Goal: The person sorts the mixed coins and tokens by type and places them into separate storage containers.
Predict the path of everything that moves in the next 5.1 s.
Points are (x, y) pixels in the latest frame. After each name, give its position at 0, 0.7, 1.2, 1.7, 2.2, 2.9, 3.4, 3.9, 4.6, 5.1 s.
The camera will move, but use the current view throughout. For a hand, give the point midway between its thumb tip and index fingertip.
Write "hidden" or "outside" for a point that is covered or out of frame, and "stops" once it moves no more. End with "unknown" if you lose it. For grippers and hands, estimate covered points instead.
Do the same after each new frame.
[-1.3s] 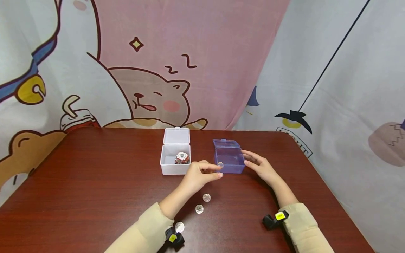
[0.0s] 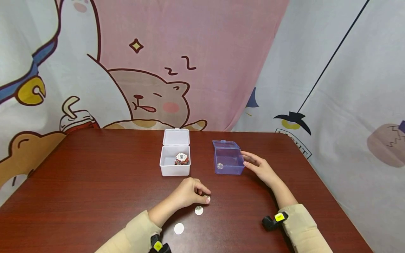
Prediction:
silver coin: (207, 199) (206, 199) (206, 200) (208, 200) (212, 194) (223, 177) (224, 161) (223, 155) (223, 156) (224, 166)
left hand: (215, 199) (212, 201) (211, 201) (213, 197) (217, 192) (227, 174) (229, 160) (228, 154) stops

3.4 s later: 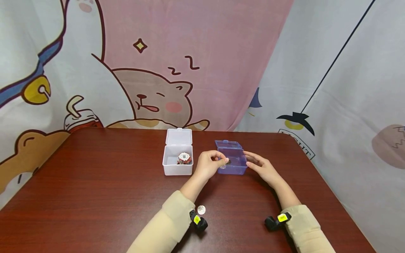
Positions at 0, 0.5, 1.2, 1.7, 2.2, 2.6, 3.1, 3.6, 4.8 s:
left hand: (231, 160) (231, 154) (230, 154) (231, 153) (234, 155) (229, 161) (219, 170) (210, 179) (196, 188)

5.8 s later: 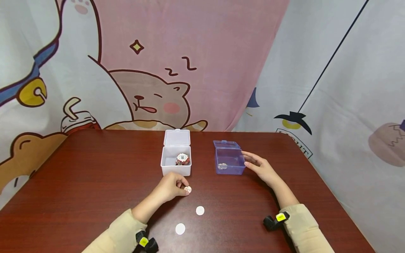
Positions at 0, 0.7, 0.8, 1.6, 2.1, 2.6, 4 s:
silver coin: (188, 190) (189, 191) (190, 191) (200, 188) (214, 184) (221, 171) (224, 153)
left hand: (192, 192) (191, 190) (191, 190) (202, 187) (216, 184) (224, 171) (228, 152)

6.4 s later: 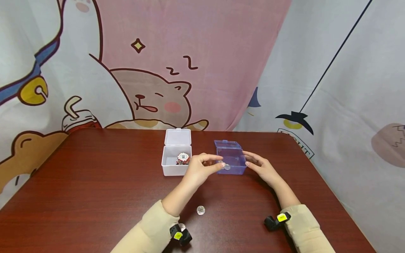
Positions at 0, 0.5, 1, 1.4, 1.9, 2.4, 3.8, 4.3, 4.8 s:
left hand: (228, 163) (223, 175) (214, 189) (211, 200) (210, 207) (210, 212) (206, 214) (207, 209) (210, 201)

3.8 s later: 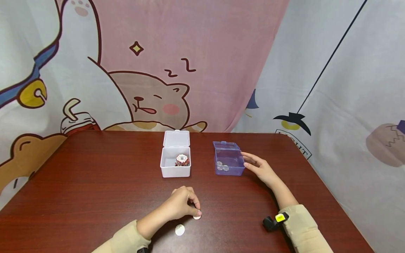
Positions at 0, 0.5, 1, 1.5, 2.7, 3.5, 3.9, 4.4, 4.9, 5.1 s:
silver coin: (197, 215) (199, 212) (203, 205) (213, 193) (224, 161) (224, 155) (225, 154) (224, 157) (226, 161) (226, 161)
left hand: (205, 214) (205, 210) (208, 202) (218, 191) (229, 159) (228, 153) (229, 153) (229, 153) (229, 150) (231, 150)

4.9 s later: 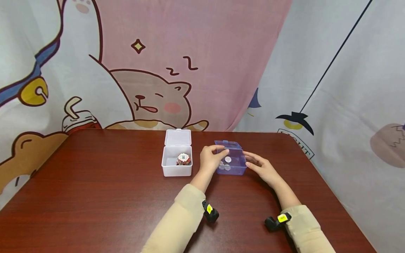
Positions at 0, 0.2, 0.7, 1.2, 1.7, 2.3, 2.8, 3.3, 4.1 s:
left hand: (231, 149) (233, 149) (234, 154) (230, 168) (220, 185) (206, 201) (197, 209) (190, 218) (188, 231)

